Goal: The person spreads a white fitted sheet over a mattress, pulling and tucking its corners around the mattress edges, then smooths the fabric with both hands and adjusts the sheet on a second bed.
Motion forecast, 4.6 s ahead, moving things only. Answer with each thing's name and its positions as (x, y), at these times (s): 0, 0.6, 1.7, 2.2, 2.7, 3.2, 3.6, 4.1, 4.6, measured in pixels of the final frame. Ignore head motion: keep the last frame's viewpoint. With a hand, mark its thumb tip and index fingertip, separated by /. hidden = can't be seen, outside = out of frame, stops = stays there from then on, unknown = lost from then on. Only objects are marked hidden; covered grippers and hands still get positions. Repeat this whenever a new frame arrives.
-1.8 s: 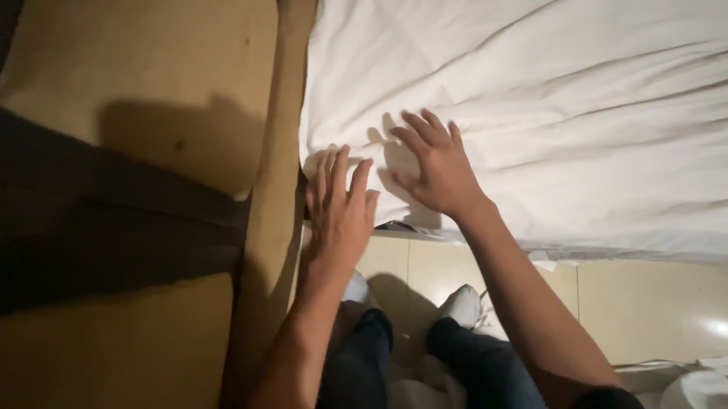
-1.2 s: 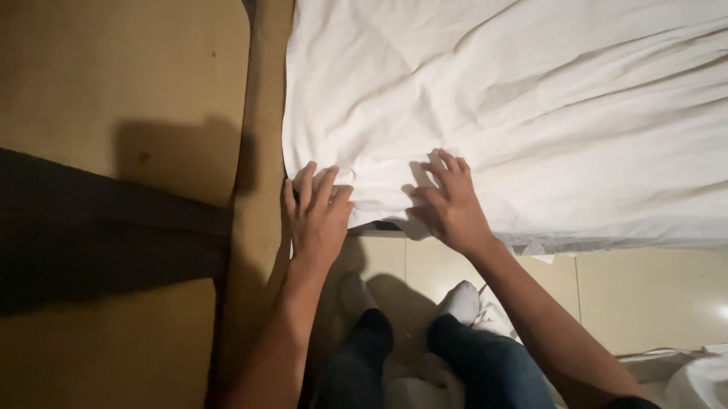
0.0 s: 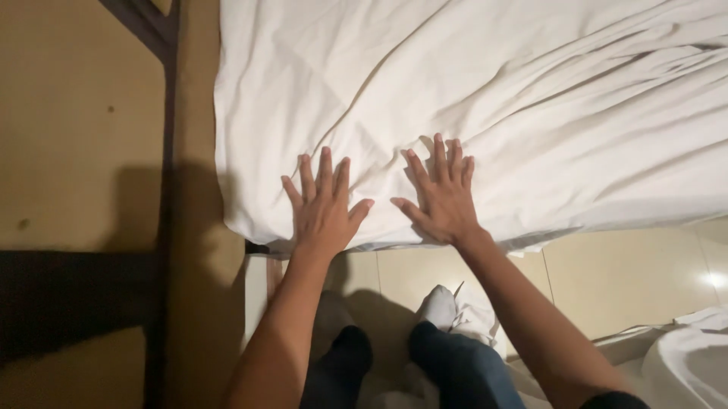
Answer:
white fitted sheet: (466, 108) (476, 105) (491, 79) (491, 76) (488, 83) (490, 76) (480, 88) (489, 95) (486, 97)
left hand: (371, 204)/(344, 160) (375, 230)/(341, 164) (373, 232)/(342, 165) (373, 233)/(342, 167) (372, 230)/(345, 168) (373, 231)/(345, 168) (374, 231)/(347, 169) (362, 231)/(353, 202) (327, 215)/(322, 217)
right hand: (394, 202)/(410, 150) (396, 229)/(419, 168) (394, 231)/(414, 171) (394, 232)/(413, 172) (395, 230)/(414, 171) (395, 230)/(414, 170) (398, 232)/(415, 173) (426, 228)/(430, 199) (412, 218)/(410, 211)

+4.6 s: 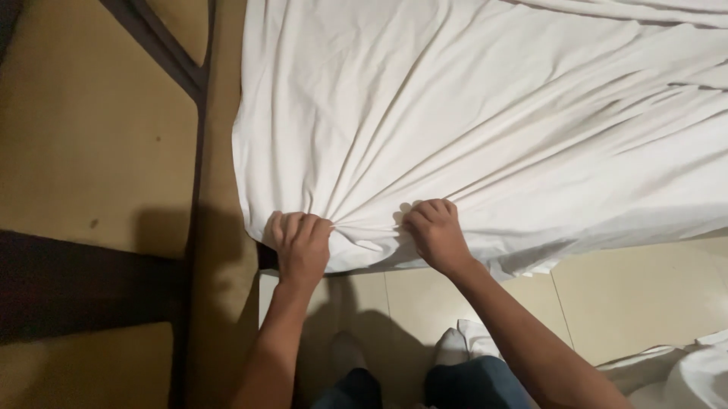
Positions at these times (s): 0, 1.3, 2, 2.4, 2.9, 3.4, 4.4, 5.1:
white fitted sheet: (472, 119) (456, 107) (498, 93) stops
left hand: (331, 226)/(327, 227) (327, 210)/(312, 177) (502, 136)/(479, 76) outside outside outside outside outside
right hand: (409, 228)/(407, 222) (370, 213)/(365, 184) (616, 138)/(638, 71) outside outside outside outside outside

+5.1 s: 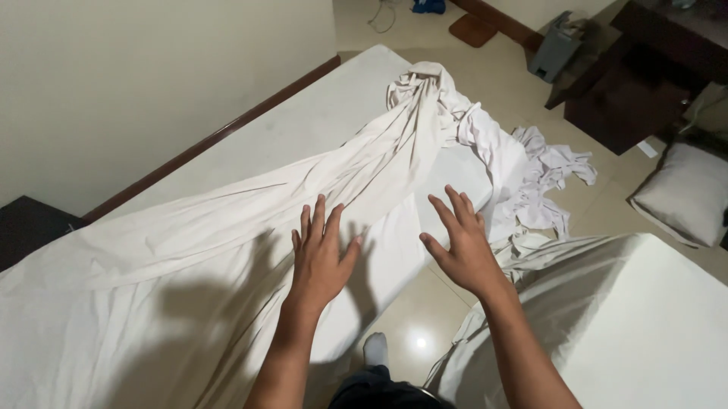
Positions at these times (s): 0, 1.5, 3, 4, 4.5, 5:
left hand: (357, 241)/(339, 207) (493, 124)/(470, 102) (515, 62)/(487, 53) (602, 106)/(576, 108) (612, 74)/(588, 73) (617, 26)/(598, 25)
right hand: (424, 237)/(432, 197) (548, 105)/(546, 74) (527, 33)/(507, 13) (602, 67)/(580, 51) (609, 34)/(590, 15) outside

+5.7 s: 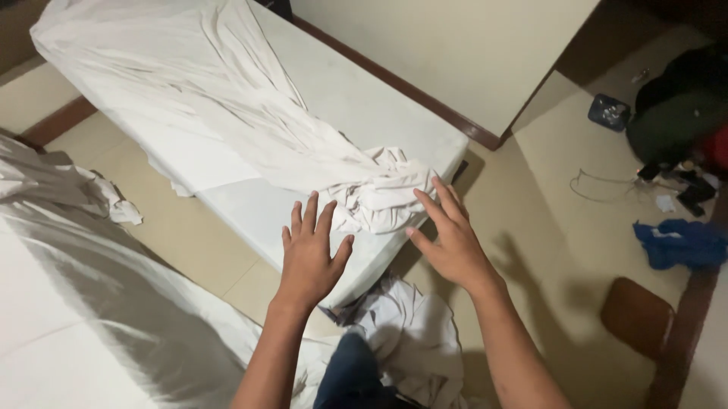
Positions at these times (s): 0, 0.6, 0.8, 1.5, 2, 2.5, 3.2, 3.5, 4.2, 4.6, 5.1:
left hand: (350, 239)/(333, 203) (330, 186)/(311, 152) (328, 175)/(307, 144) (427, 129)/(402, 104) (473, 92)/(451, 66) (473, 41)/(454, 15) (502, 0)/outside outside outside outside outside
right hand: (409, 232)/(415, 192) (380, 166)/(384, 127) (380, 153)/(382, 116) (472, 103)/(468, 70) (517, 76)/(514, 45) (509, 28)/outside outside outside outside outside outside

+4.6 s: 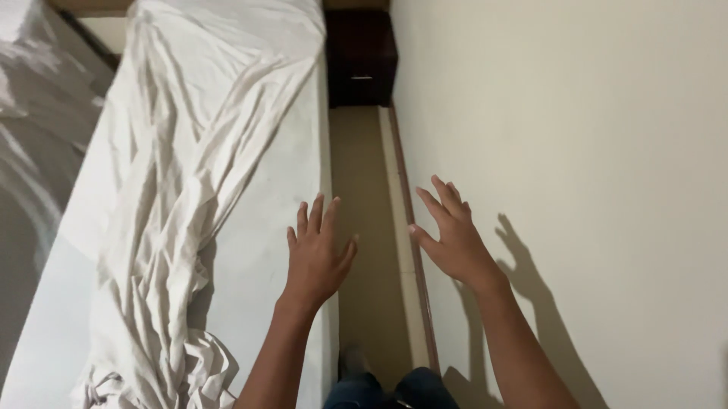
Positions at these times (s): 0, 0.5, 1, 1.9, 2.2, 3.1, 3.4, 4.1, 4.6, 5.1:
white fitted sheet: (182, 170) (182, 170) (182, 170) (182, 170) (182, 170) (214, 146) (222, 147) (239, 162) (247, 176) (242, 182)
left hand: (354, 240)/(334, 200) (306, 189)/(274, 162) (314, 145)/(286, 126) (310, 208)/(292, 197) (312, 207)/(293, 199) (264, 166)/(262, 162) (267, 163)/(262, 157) (301, 185)/(301, 180) (325, 200)/(316, 190) (287, 224)/(286, 214)
right hand: (413, 228)/(419, 190) (354, 162)/(351, 127) (349, 115)/(341, 90) (321, 190)/(313, 174) (320, 201)/(309, 184) (272, 145)/(262, 137) (283, 143)/(279, 141) (334, 156)/(327, 152) (337, 175)/(329, 167) (330, 190)/(325, 187)

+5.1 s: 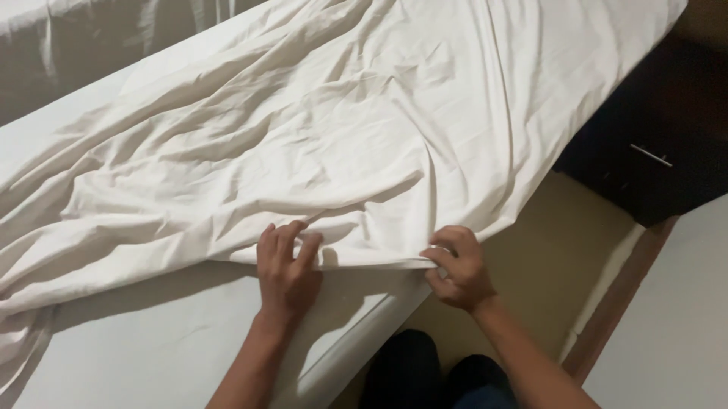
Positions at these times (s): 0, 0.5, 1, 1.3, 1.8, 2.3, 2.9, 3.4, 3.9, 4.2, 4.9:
white fitted sheet: (330, 142) (295, 168) (298, 156) (299, 164) (307, 167) (315, 167) (296, 166) (285, 161) (272, 178) (249, 182) (202, 192)
left hand: (305, 252)/(315, 236) (334, 323)/(332, 304) (315, 243)/(318, 235) (333, 277)/(324, 282) (322, 262)/(322, 235) (330, 263)/(324, 266) (318, 249)/(308, 201) (318, 264)/(305, 216) (301, 267)/(292, 231) (268, 278)/(250, 237) (275, 268)/(263, 228)
right hand: (433, 265)/(427, 253) (408, 271)/(405, 260) (368, 231)/(367, 226) (376, 255)/(376, 252) (371, 255)/(364, 233) (366, 253)/(370, 249) (341, 231)/(338, 208) (338, 248)/(338, 204) (340, 249)/(344, 212) (278, 279)/(287, 226) (293, 256)/(302, 220)

